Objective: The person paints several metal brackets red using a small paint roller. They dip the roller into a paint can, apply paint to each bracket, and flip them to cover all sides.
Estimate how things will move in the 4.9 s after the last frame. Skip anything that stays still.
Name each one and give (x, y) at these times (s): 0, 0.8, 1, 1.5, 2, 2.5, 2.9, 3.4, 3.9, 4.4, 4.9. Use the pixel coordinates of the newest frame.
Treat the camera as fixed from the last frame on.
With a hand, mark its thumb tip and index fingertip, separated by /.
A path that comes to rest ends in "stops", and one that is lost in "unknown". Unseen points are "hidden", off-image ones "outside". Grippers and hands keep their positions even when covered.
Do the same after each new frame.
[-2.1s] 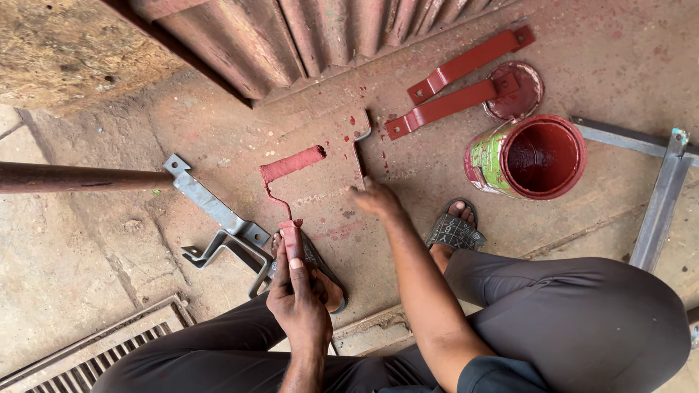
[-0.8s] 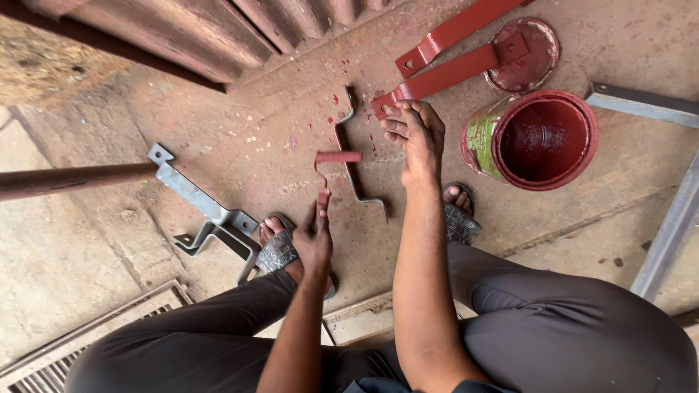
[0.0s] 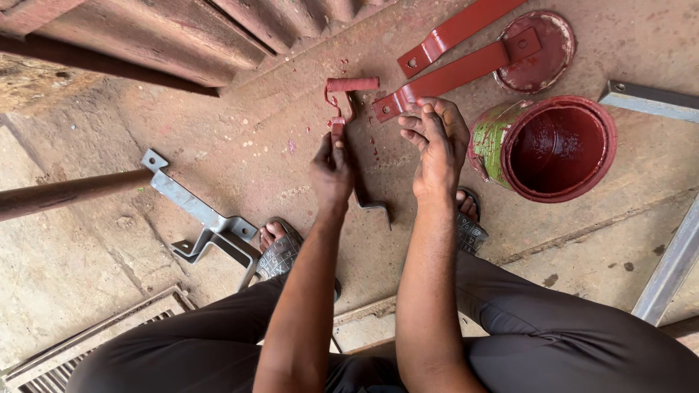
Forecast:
small paint roller: (352, 84) (349, 186) (359, 213) (372, 199) (372, 207) (371, 218) (366, 238) (199, 207) (198, 193) (257, 182) (308, 152)
bent metal bracket: (353, 156) (353, 156) (353, 156) (353, 156) (353, 156) (353, 156) (353, 156) (353, 156) (338, 150) (336, 167) (336, 167)
left hand: (338, 140)/(327, 134) (340, 242)/(332, 233) (356, 267)/(346, 258) (356, 258)/(347, 244) (359, 263)/(350, 249) (361, 272)/(351, 258) (356, 285)/(347, 272) (216, 326)/(209, 292) (213, 299)/(205, 272) (265, 278)/(255, 255) (302, 216)/(292, 201)
right hand: (429, 106)/(425, 103) (449, 96)/(442, 88) (465, 96)/(454, 86) (504, 100)/(489, 85) (490, 99)/(474, 85) (490, 93)/(468, 82) (489, 91)/(467, 81) (359, 149)/(362, 153) (333, 181)/(346, 157) (344, 188)/(335, 181) (383, 141)/(381, 139)

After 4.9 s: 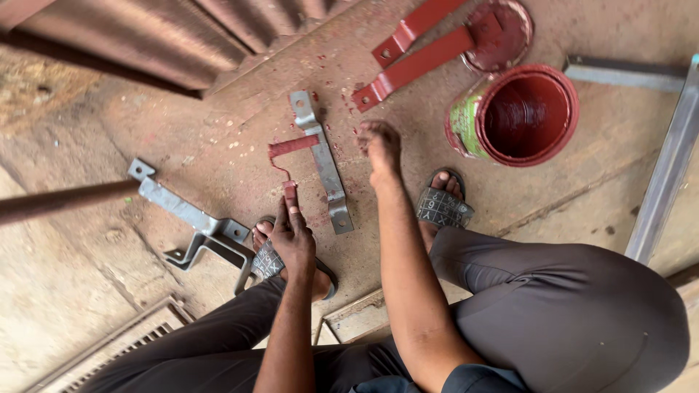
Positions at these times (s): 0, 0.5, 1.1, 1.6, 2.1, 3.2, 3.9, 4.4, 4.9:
small paint roller: (294, 145) (286, 116) (276, 115) (260, 124) (255, 130) (273, 129) (270, 120) (298, 151) (299, 148)
left hand: (294, 206)/(282, 195) (287, 186)/(271, 174) (282, 187)/(268, 176) (269, 197)/(260, 185) (261, 194)/(250, 184) (287, 181)/(278, 178) (282, 172)/(273, 168) (313, 203)/(303, 198) (310, 199)/(300, 197)
right hand: (365, 130)/(363, 128) (346, 188)/(356, 189) (342, 224)/(356, 206) (336, 223)/(348, 217) (339, 218)/(340, 207) (347, 169)/(360, 173) (356, 149)/(363, 157) (362, 137)/(364, 146) (360, 132)/(367, 146)

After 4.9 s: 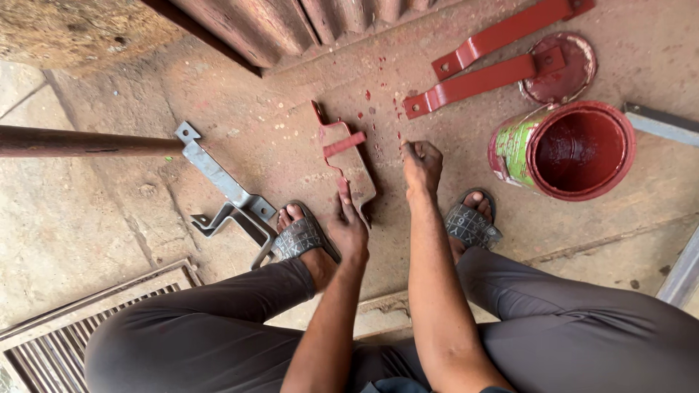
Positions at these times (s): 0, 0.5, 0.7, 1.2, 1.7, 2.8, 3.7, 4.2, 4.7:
small paint roller: (344, 144) (362, 159) (362, 178) (360, 197) (361, 214) (262, 170) (346, 161) (357, 129) (358, 129)
left hand: (345, 194)/(334, 191) (357, 213)/(347, 202) (346, 228)/(336, 218) (340, 246)/(334, 237) (353, 264)/(345, 254) (271, 254)/(268, 231) (339, 212)/(331, 202) (344, 174)/(336, 166) (347, 174)/(341, 167)
right hand: (405, 140)/(409, 155) (409, 133)/(411, 144) (416, 131)/(417, 141) (412, 119)/(412, 127) (410, 115)/(411, 126) (361, 216)/(370, 214) (390, 189)/(378, 210) (406, 188)/(386, 206) (430, 174)/(405, 189)

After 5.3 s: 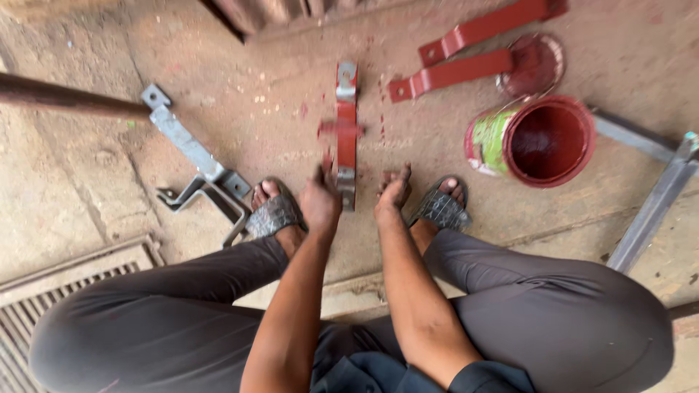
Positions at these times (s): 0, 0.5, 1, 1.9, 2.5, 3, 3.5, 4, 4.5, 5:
small paint roller: (341, 129) (335, 168) (334, 179) (335, 186) (333, 200) (334, 194) (333, 199) (333, 209) stops
left hand: (328, 171)/(319, 163) (323, 202)/(320, 201) (317, 211)/(313, 208) (318, 222)/(316, 222) (318, 241)/(309, 232) (316, 239)/(315, 228) (315, 249)/(309, 236) (317, 252)/(310, 240) (316, 257)/(309, 247) (316, 258)/(310, 248)
right hand: (411, 161)/(388, 173) (413, 160)/(390, 172) (367, 180)/(346, 200) (374, 178)/(345, 201) (373, 177)/(343, 202) (373, 179)/(343, 205) (376, 173)/(343, 195) stops

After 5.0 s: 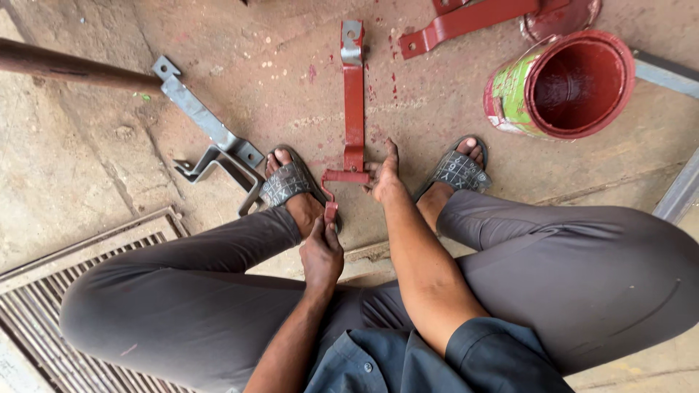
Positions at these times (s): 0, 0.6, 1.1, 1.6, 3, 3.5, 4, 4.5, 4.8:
small paint roller: (346, 177) (348, 122) (347, 74) (346, 60) (358, 59) (365, 24) (364, 30) (364, 36) (364, 29)
left hand: (329, 222)/(324, 213) (336, 163)/(329, 159) (336, 116)/(337, 113) (340, 108)/(329, 106) (346, 102)/(339, 99) (354, 86)/(345, 80) (351, 90)/(344, 85) (353, 93)/(344, 80) (351, 84)/(343, 75)
right hand: (388, 135)/(357, 163) (390, 135)/(353, 164) (380, 135)/(364, 159) (379, 134)/(367, 154) (379, 134)/(368, 155) (377, 131)/(360, 149) (378, 135)/(362, 153) stops

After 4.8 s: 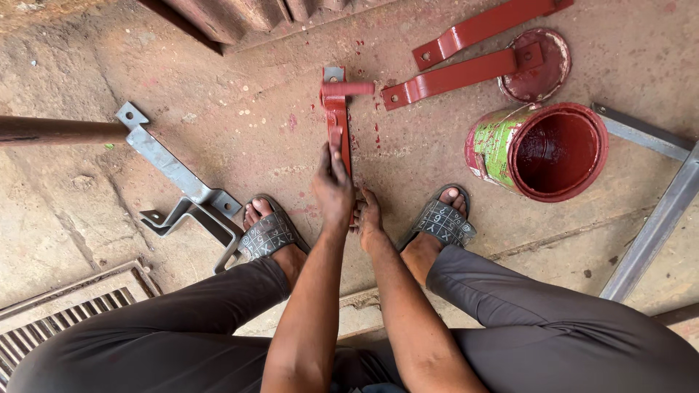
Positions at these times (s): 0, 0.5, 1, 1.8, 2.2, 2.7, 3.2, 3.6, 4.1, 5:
small paint roller: (347, 88) (347, 87) (332, 82) (331, 99) (323, 77) (331, 125) (332, 117) (330, 114) (317, 77) (142, 26)
bent metal bracket: (344, 144) (344, 144) (344, 144) (344, 144) (344, 144) (344, 144) (344, 144) (344, 144) (340, 155) (366, 99)
left hand: (335, 143)/(326, 131) (333, 141)/(323, 128) (320, 134)/(311, 123) (318, 151)/(307, 137) (314, 130)/(302, 118) (323, 178)/(311, 167) (323, 174)/(311, 164) (324, 165)/(314, 160) (306, 150)/(299, 138) (111, 290)/(125, 225)
right hand: (363, 182)/(348, 199) (363, 182)/(349, 197) (363, 180)/(349, 199) (365, 177)/(347, 191) (364, 178)/(346, 187) (364, 182)/(344, 200) (365, 182)/(358, 187) (369, 181)/(350, 201) (364, 182)/(349, 195) (487, 34)/(423, 80)

